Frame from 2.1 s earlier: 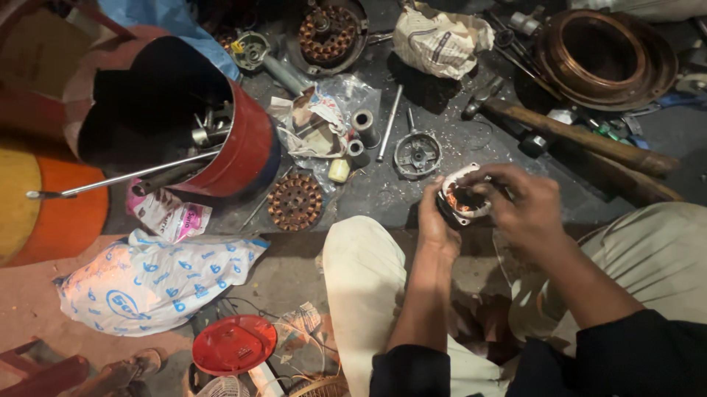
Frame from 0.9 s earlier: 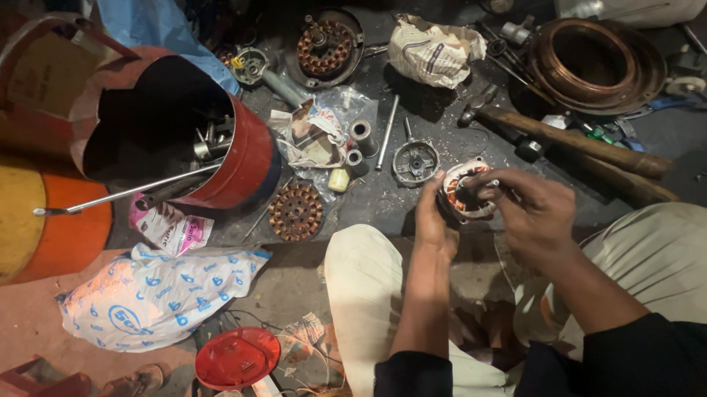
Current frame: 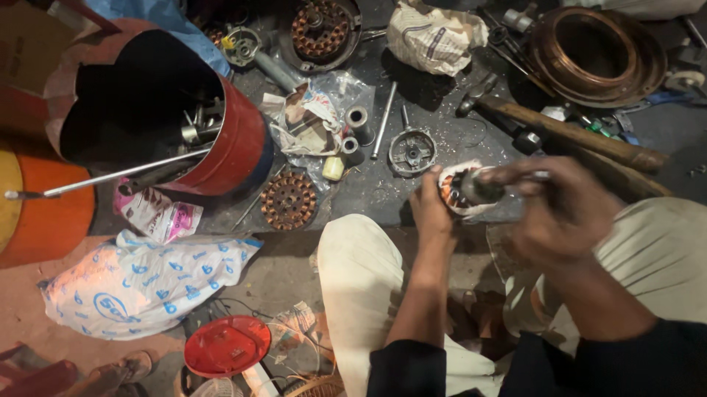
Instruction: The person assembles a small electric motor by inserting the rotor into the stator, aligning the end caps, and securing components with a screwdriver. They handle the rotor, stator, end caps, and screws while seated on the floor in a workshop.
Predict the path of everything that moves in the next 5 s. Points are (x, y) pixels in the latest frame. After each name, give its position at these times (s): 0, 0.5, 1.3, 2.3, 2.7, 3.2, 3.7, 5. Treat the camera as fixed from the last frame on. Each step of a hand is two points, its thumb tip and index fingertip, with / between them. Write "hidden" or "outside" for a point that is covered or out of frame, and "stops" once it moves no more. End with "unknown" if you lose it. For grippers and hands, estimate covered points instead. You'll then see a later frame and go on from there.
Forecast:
copper-wound stator with white binding in metal housing: (464, 190) (466, 183) (491, 180) (451, 185) (435, 187) stops
steel rotor with long shaft: (483, 185) (571, 158) (597, 153) (581, 162) (565, 171) (544, 175) (537, 170) (524, 172)
small cream tub of screws and washers: hidden hidden hidden (535, 22) (374, 146) (338, 187) (345, 183) (345, 183)
left hand: (431, 162)/(440, 164) (445, 156)/(460, 154) (519, 153)/(484, 156) (585, 42)/(548, 22) (388, 172)/(385, 169) (333, 194)/(321, 189) (355, 182)/(359, 169) (322, 196)/(314, 184)
right hand: (534, 177)/(527, 174) (678, 114)/(671, 118) (693, 112)/(685, 116) (667, 128)/(666, 128) (646, 139)/(646, 134) (626, 142)/(619, 139) (613, 137)/(610, 133) (601, 135)/(586, 137)

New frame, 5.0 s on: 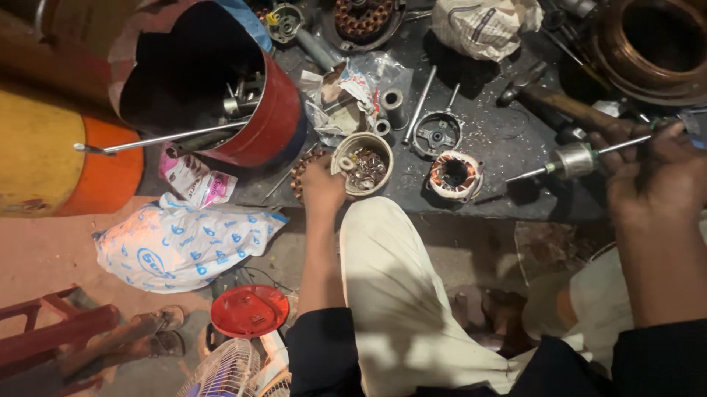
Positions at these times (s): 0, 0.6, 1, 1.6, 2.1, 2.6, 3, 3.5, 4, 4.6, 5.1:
steel rotor with long shaft: (574, 160) (578, 154) (574, 155) (584, 156) (604, 142) (611, 144) (607, 144) (574, 158) (567, 159) (574, 148) (585, 149)
left hand: (344, 167)/(337, 155) (379, 153)/(384, 144) (387, 144)/(388, 144) (402, 149)/(400, 144) (512, 163)/(508, 151) (555, 161)/(552, 146) (560, 158)/(556, 145) (561, 163)/(549, 154) (502, 152)/(492, 146) (408, 150)/(405, 146) (398, 150)/(389, 151)
right hand: (680, 119)/(659, 122) (683, 118)/(665, 120) (672, 121)/(662, 123) (691, 125)/(671, 123) outside/(699, 119) outside/(702, 118) outside/(698, 121) (668, 131)/(662, 135) (658, 134)/(651, 133) (672, 124)/(661, 128) (686, 125)/(671, 127)

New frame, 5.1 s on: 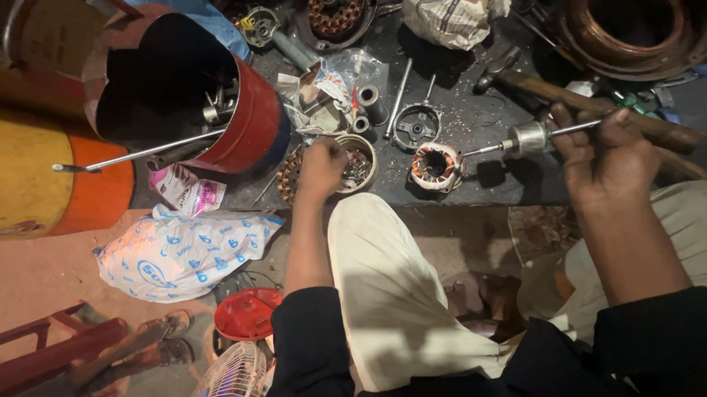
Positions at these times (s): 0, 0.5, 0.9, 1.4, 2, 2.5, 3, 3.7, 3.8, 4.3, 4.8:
copper-wound stator with white binding in metal housing: (436, 168) (436, 168) (436, 168) (436, 168) (436, 168) (436, 168) (436, 168) (437, 168) (445, 170) (460, 177) (459, 175)
steel rotor with long shaft: (528, 138) (523, 141) (525, 140) (526, 139) (522, 142) (516, 150) (517, 145) (533, 136) (530, 141) (487, 172) (469, 176)
left hand: (350, 151)/(342, 152) (358, 159)/(349, 155) (363, 160)/(357, 145) (471, 160)/(467, 148) (486, 155)/(484, 142) (486, 168)/(480, 156) (472, 184)/(438, 144) (463, 179)/(419, 150) (465, 180)/(426, 152) (477, 195)/(444, 160) (466, 194)/(442, 159)
right hand: (618, 107)/(605, 110) (614, 110)/(599, 112) (619, 106)/(602, 111) (616, 107)/(598, 110) (610, 108)/(599, 113) (598, 109)/(591, 116) (596, 114)/(588, 117) (636, 108)/(609, 111) (643, 101)/(625, 109) (542, 158)/(540, 155) (490, 166)/(496, 159)

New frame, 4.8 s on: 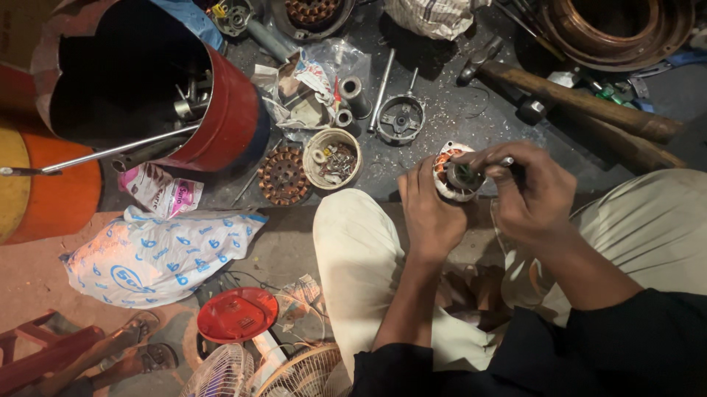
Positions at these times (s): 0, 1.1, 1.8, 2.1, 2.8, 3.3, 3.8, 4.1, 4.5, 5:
copper-wound stator with white binding in metal housing: (456, 173) (448, 175) (443, 154) (457, 133) (398, 167) (401, 163) (406, 170) (432, 183) (426, 170) (407, 165)
steel rotor with long shaft: (465, 173) (458, 172) (449, 150) (472, 127) (396, 164) (403, 168) (411, 168) (438, 174) (430, 166) (408, 166)
left hand: (459, 191)/(434, 154) (452, 194)/(430, 157) (456, 176)/(421, 137) (438, 173)/(417, 123) (376, 141)/(397, 144) (382, 145)/(400, 148) (385, 138)/(398, 150) (424, 143)/(440, 146) (410, 139)/(427, 143) (390, 147)/(407, 145)
right hand: (488, 162)/(495, 155) (471, 161)/(462, 152) (439, 196)/(467, 120) (450, 173)/(466, 102) (404, 180)/(400, 136) (412, 159)/(401, 145) (423, 161)/(407, 148) (449, 164)/(433, 150) (438, 156)/(432, 148) (419, 160)/(412, 150)

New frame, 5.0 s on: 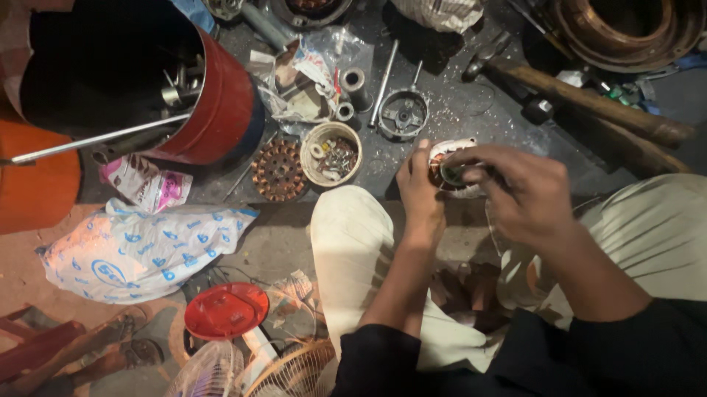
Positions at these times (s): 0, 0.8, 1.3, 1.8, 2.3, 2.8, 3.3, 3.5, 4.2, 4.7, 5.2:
copper-wound stator with white binding in metal housing: (455, 168) (462, 182) (458, 187) (448, 183) (438, 176) (436, 173) (433, 175) (436, 174) (425, 172) (461, 154) (450, 156)
steel rotor with long shaft: (456, 170) (468, 184) (462, 190) (453, 179) (437, 175) (436, 173) (432, 175) (436, 174) (425, 172) (487, 141) (475, 144)
left hand: (422, 145)/(440, 144) (430, 152)/(444, 161) (441, 167)/(447, 160) (419, 157)/(424, 155) (403, 148)/(418, 149) (396, 148)/(414, 145) (394, 144)/(413, 147) (396, 145)/(418, 143) (390, 141)/(406, 142) (468, 198)/(426, 133) (467, 191)/(421, 131)
right hand: (469, 163)/(463, 151) (484, 168)/(474, 161) (485, 176)/(471, 172) (509, 126)/(514, 93) (485, 129)/(495, 93) (448, 205)/(451, 136) (447, 199)/(446, 140) (443, 206)/(448, 129) (430, 211)/(434, 136) (473, 172)/(471, 122) (463, 175)/(464, 124)

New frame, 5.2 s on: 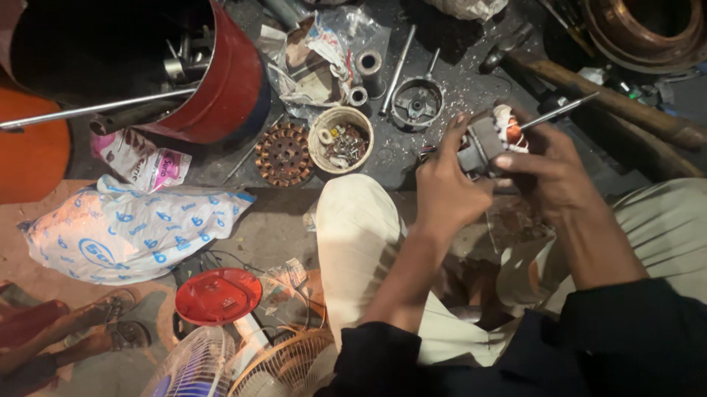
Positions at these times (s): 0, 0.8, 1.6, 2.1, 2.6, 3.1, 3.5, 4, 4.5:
copper-wound stator with white binding in metal housing: (489, 141) (460, 167) (466, 163) (464, 166) (469, 164) (464, 164) (465, 162) (464, 159) (462, 154)
steel rotor with long shaft: (519, 129) (462, 174) (469, 161) (466, 166) (473, 161) (467, 166) (469, 161) (469, 156) (464, 153)
left hand: (506, 178)/(463, 112) (431, 135)/(453, 135) (429, 130)/(449, 124) (423, 135)/(443, 126) (429, 134)/(447, 126) (427, 136)/(441, 128) (426, 140)/(435, 133) (425, 141)/(431, 133) (421, 148)/(431, 130)
right hand: (502, 161)/(504, 109) (478, 159)/(469, 151) (482, 149)/(476, 133) (479, 152)/(475, 131) (462, 159)/(493, 129) (484, 146)/(476, 130) (482, 149)/(484, 125) (486, 144)/(491, 119) (448, 183)/(486, 97)

